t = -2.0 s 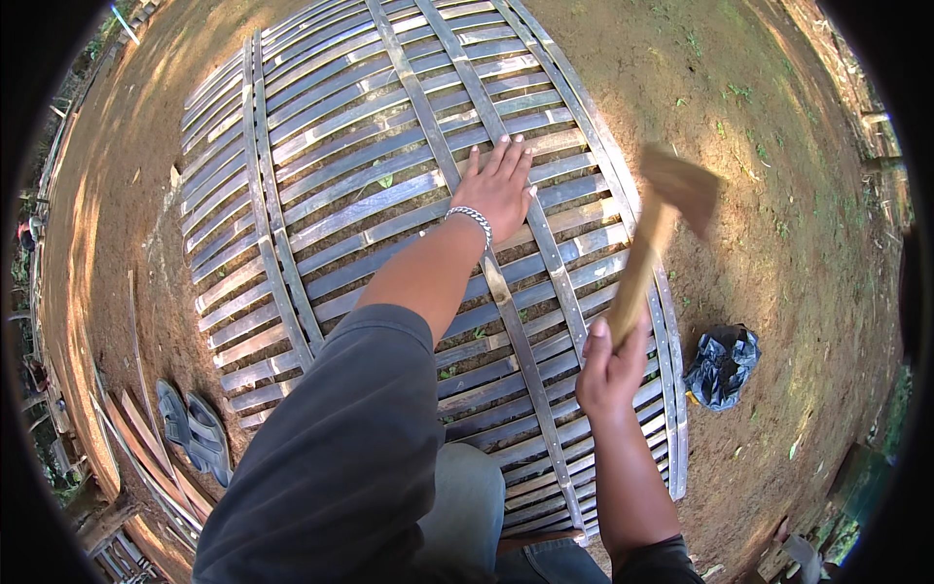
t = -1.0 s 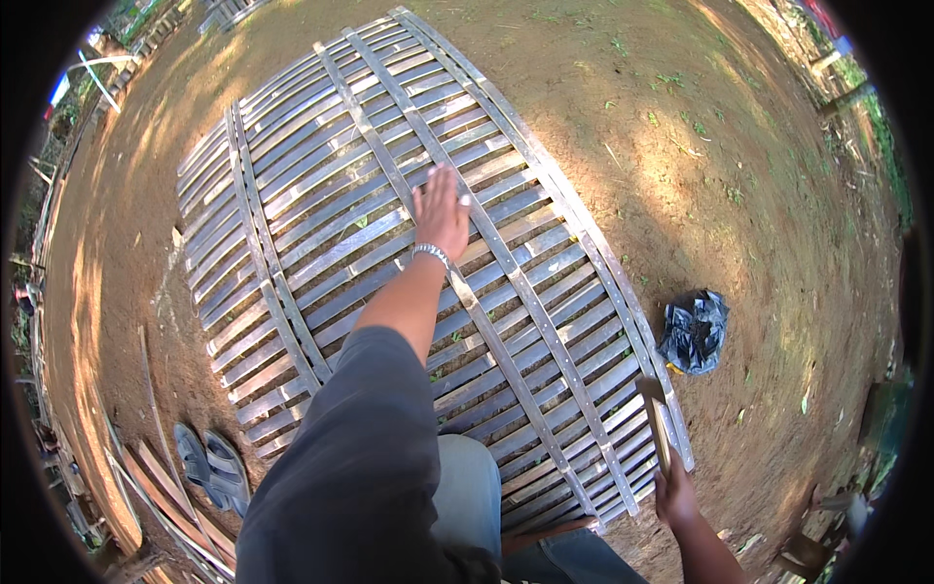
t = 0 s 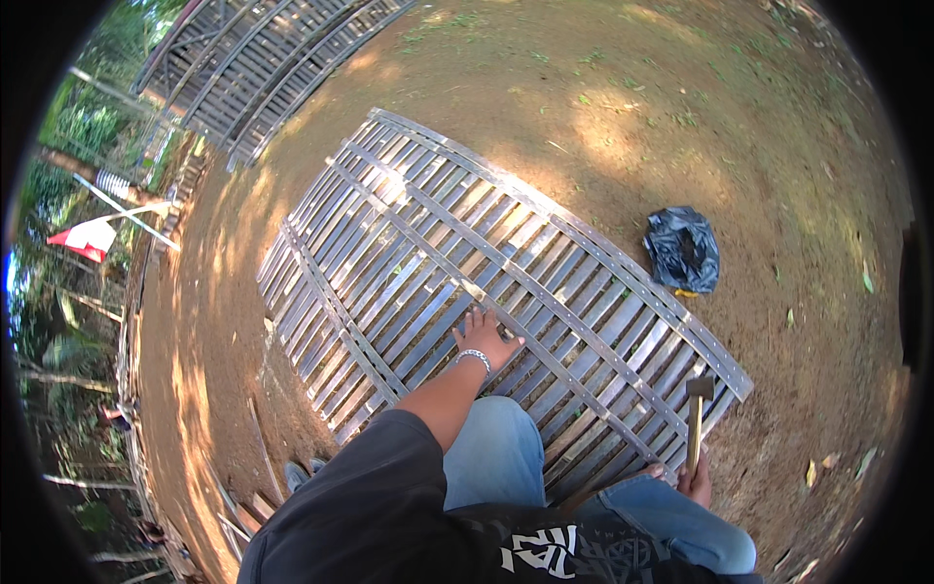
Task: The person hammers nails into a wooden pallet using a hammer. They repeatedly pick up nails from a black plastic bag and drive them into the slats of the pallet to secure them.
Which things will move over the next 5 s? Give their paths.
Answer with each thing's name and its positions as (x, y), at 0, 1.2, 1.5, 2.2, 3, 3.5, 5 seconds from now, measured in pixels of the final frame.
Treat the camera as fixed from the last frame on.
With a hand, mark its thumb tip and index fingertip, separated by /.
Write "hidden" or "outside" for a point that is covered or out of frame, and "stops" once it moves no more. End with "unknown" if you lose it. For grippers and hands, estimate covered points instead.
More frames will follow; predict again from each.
wooden-handled hatchet-style hammer: (696, 419) (679, 447) (679, 443) (685, 445) (652, 374) (619, 394) (666, 353)
left hand: (528, 343)/(496, 310) (675, 258)/(674, 254) (677, 259)/(672, 257) (639, 286)/(637, 281) (540, 367)/(542, 363) (551, 367)/(551, 365) (537, 310)/(534, 307)
right hand: (687, 471)/(700, 448) (666, 498)/(679, 478) (665, 498)/(679, 478) (666, 498)/(679, 478) (656, 441)/(664, 413) (625, 454)/(632, 425) (680, 404)/(683, 372)

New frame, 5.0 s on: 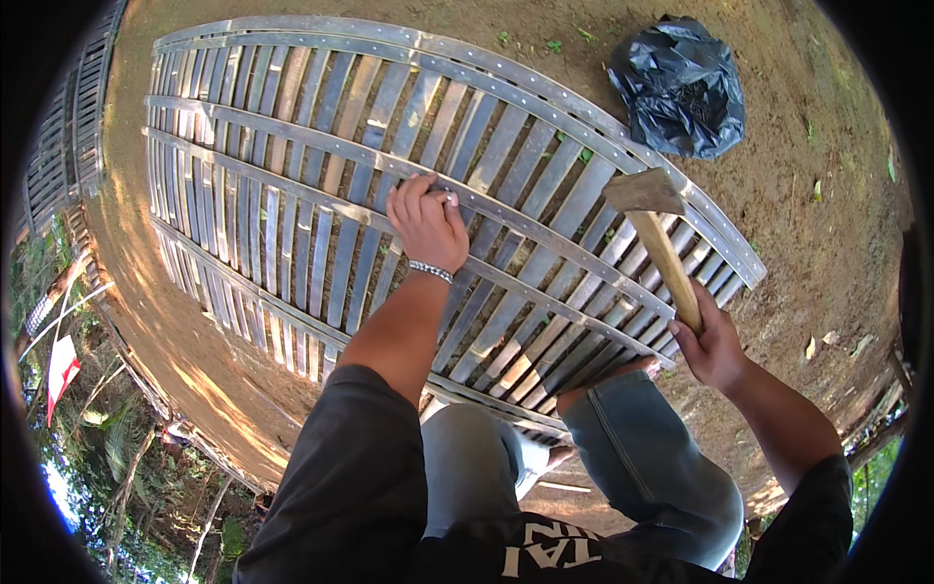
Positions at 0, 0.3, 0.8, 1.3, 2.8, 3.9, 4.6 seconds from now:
wooden-handled hatchet-style hammer: (657, 241) (688, 283) (701, 358) (641, 296) (553, 303) (548, 306) (538, 304)
left hand: (450, 197)/(444, 195) (451, 190)/(445, 189) (453, 189)/(447, 187) (450, 187)/(445, 186) (487, 260)/(488, 259) stops
right hand: (675, 323)/(681, 277) (681, 366)/(696, 326) (653, 436)/(680, 404) (613, 377)/(633, 339) (539, 371)/(562, 337) (536, 369)/(559, 335) (532, 371)/(553, 335)

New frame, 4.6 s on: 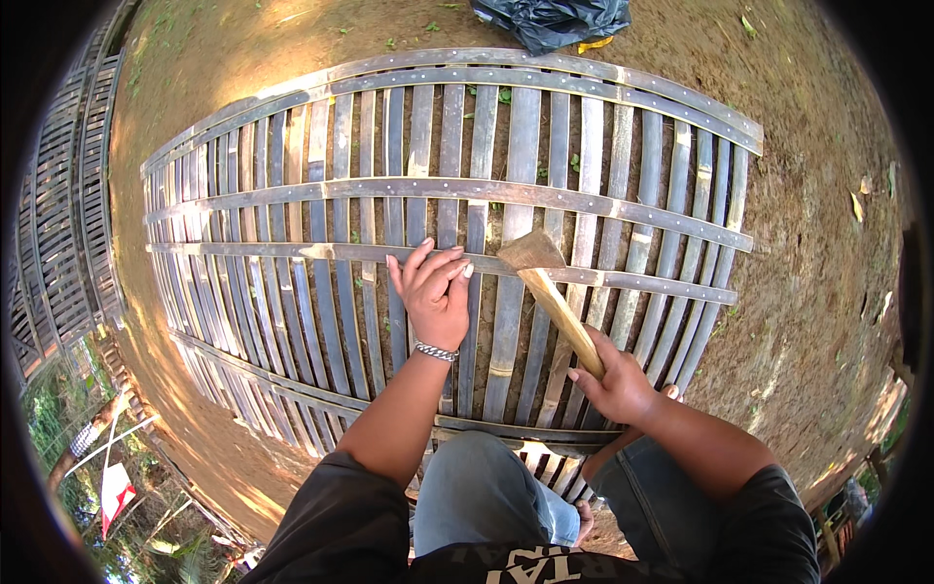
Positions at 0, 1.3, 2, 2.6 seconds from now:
wooden-handled hatchet-style hammer: (549, 295) (547, 287) (565, 274) (552, 270)
left hand: (467, 268)/(466, 266) (481, 264)/(481, 258) (432, 195)/(403, 164) (430, 187)/(406, 158)
right hand: (573, 376)/(582, 325) (595, 345)/(585, 303) (614, 337)/(603, 297) (609, 326)/(588, 288)

